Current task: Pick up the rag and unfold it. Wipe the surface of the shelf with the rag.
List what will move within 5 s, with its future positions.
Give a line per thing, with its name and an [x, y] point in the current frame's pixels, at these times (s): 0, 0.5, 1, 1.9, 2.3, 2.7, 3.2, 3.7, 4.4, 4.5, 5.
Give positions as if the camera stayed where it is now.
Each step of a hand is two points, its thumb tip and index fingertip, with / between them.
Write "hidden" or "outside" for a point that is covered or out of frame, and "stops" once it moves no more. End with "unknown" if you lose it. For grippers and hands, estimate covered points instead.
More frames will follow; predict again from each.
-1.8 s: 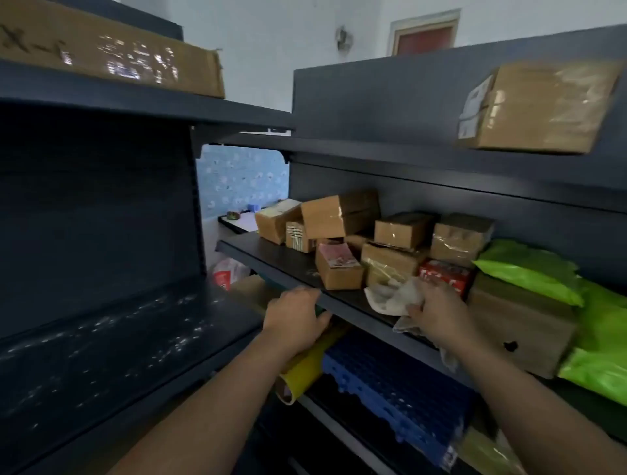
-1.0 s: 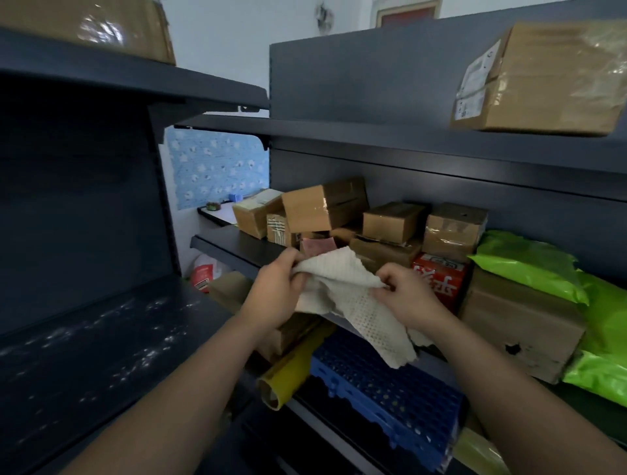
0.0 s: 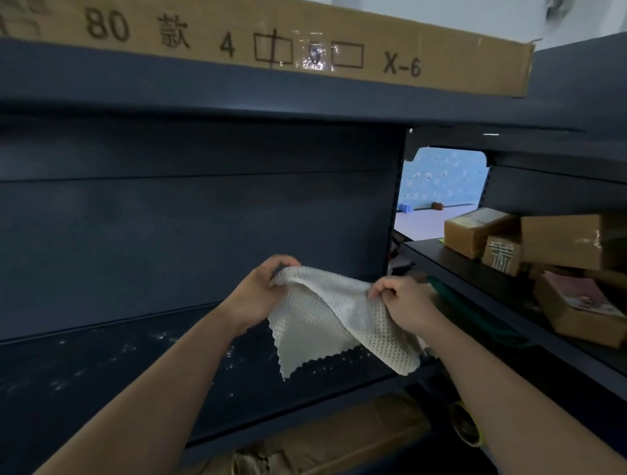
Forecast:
off-white mesh rag: [338, 315] [380, 308] [407, 302] [389, 302] [355, 306] [390, 285] [312, 296] [319, 321] [319, 343] [316, 334] [269, 355]
left hand: [290, 287]/[304, 270] [345, 312]/[340, 290] [380, 339]/[377, 315] [317, 352]/[290, 319] [315, 349]/[289, 318] [315, 348]/[290, 318] [314, 349]/[287, 320] [292, 369]/[265, 342] [279, 367]/[262, 343] [262, 368]/[251, 341] [177, 386]/[174, 364]
right hand: [384, 289]/[369, 300] [392, 290]/[395, 281] [416, 295]/[416, 285] [391, 306]/[391, 282] [361, 314]/[357, 293] [394, 293]/[395, 275] [325, 299]/[307, 283] [329, 337]/[318, 307] [330, 355]/[319, 326] [326, 343]/[315, 317] [279, 371]/[271, 335]

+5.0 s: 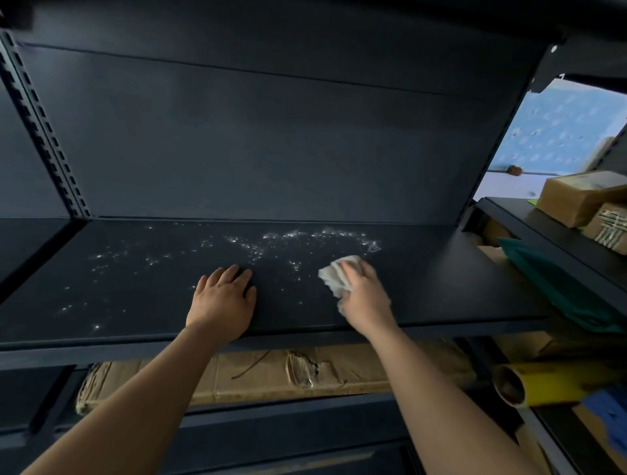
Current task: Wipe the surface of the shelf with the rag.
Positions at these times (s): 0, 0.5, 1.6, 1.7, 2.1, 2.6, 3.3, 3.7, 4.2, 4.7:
off-white mesh rag: [337, 276] [398, 254] [287, 233] [271, 237] [332, 239] [343, 249] [299, 289] [260, 285] [314, 272] [376, 247]
left hand: [253, 283]/[249, 265] [254, 283]/[250, 264] [254, 280]/[246, 259] [253, 284]/[244, 263] [251, 282]/[241, 263] [182, 297]/[174, 277] [177, 296]/[177, 280] [192, 290]/[194, 277] [216, 281]/[214, 269] [245, 273]/[240, 261]
right hand: [345, 292]/[341, 259] [400, 272]/[403, 244] [296, 243]/[286, 220] [286, 240]/[270, 222] [336, 256]/[334, 230] [345, 263]/[338, 239] [311, 291]/[305, 272] [250, 290]/[269, 263] [332, 268]/[321, 251] [384, 251]/[383, 228]

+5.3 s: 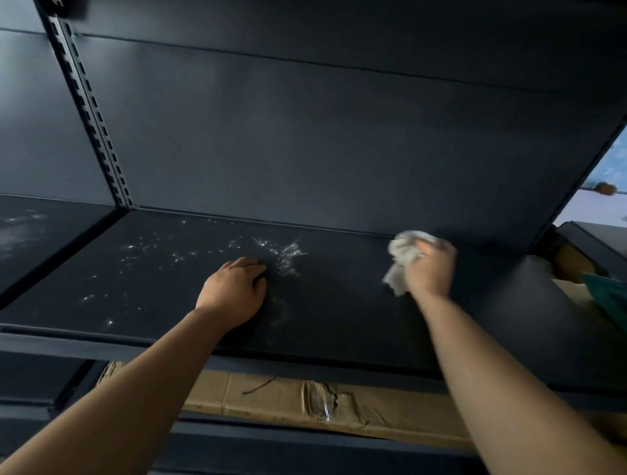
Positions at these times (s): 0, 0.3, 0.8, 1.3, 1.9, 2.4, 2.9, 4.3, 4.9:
off-white mesh rag: [405, 256] [379, 234] [331, 231] [268, 266] [261, 295] [315, 281] [318, 268] [207, 218] [212, 224]
left hand: [263, 275]/[265, 260] [263, 273]/[265, 259] [253, 275]/[258, 261] [156, 300]/[162, 281] [138, 309]/[148, 285] [130, 288]/[137, 267] [149, 265]/[155, 251] [79, 263]/[86, 255] [69, 264]/[85, 256]
right hand: [416, 248]/[410, 241] [363, 240]/[385, 234] [339, 242]/[324, 223] [272, 293]/[273, 259] [259, 323]/[270, 284] [305, 296]/[320, 282] [318, 287]/[324, 265] [217, 227]/[209, 209] [221, 232]/[210, 212]

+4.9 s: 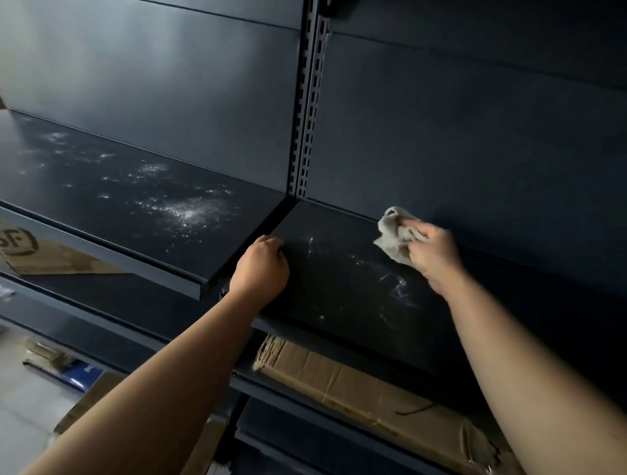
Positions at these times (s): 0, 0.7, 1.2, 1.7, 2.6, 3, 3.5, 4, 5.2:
off-white mesh rag: [397, 235] [417, 283] [359, 279] [400, 293] [431, 269] [297, 243] [303, 219] [289, 212] [301, 281]
left hand: [278, 249]/[283, 242] [255, 280]/[258, 263] [250, 284]/[255, 265] [251, 284]/[255, 263] [232, 267]/[234, 250] [231, 270]/[235, 248] [220, 268]/[217, 246] [220, 265]/[218, 244] [193, 275]/[205, 248]
right hand: [407, 246]/[396, 222] [415, 310]/[417, 285] [370, 273]/[367, 261] [417, 292]/[422, 251] [439, 272]/[442, 270] [299, 246]/[296, 229] [303, 221]/[306, 210] [292, 214]/[291, 200] [304, 297]/[308, 268]

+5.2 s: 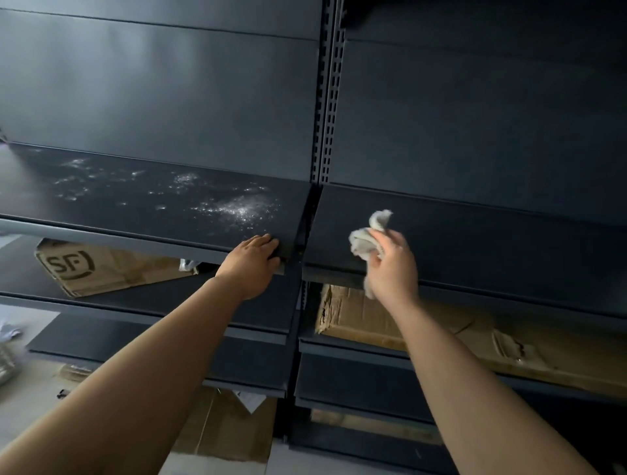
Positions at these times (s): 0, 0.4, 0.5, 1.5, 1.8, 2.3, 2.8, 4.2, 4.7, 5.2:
off-white mesh rag: [367, 242] [304, 254] [304, 258] [384, 258] [413, 233] [358, 197] [303, 188] [269, 222] [264, 210] [289, 183]
left hand: [277, 254]/[275, 233] [277, 256]/[275, 234] [277, 254]/[274, 234] [274, 250]/[276, 236] [277, 239]/[279, 237] [259, 231]/[260, 218] [245, 229]/[243, 214] [157, 217]/[159, 207] [172, 211]/[173, 204] [185, 194]/[186, 192]
right hand: [374, 253]/[370, 231] [310, 280]/[309, 248] [315, 286]/[312, 250] [388, 268]/[398, 255] [419, 241]/[425, 236] [364, 202]/[367, 188] [309, 188]/[307, 180] [274, 230]/[282, 201] [267, 216]/[275, 202] [293, 188]/[299, 180]

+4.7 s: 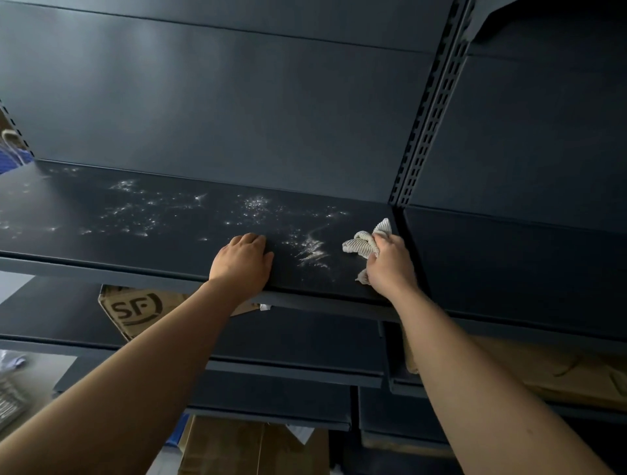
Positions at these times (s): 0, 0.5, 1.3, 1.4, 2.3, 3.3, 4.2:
off-white mesh rag: [366, 244] [371, 207] [353, 204] [334, 207] [364, 238] [314, 255] [299, 197]
left hand: [271, 251]/[263, 239] [274, 227]/[269, 222] [269, 224]/[269, 220] [268, 224]/[268, 221] [206, 246]/[213, 235] [233, 240]/[238, 238] [242, 232]/[248, 219]
right hand: [374, 252]/[376, 234] [379, 214]/[381, 203] [361, 212]/[359, 196] [342, 214]/[340, 197] [372, 249]/[376, 218] [318, 248]/[312, 245] [291, 210]/[291, 205]

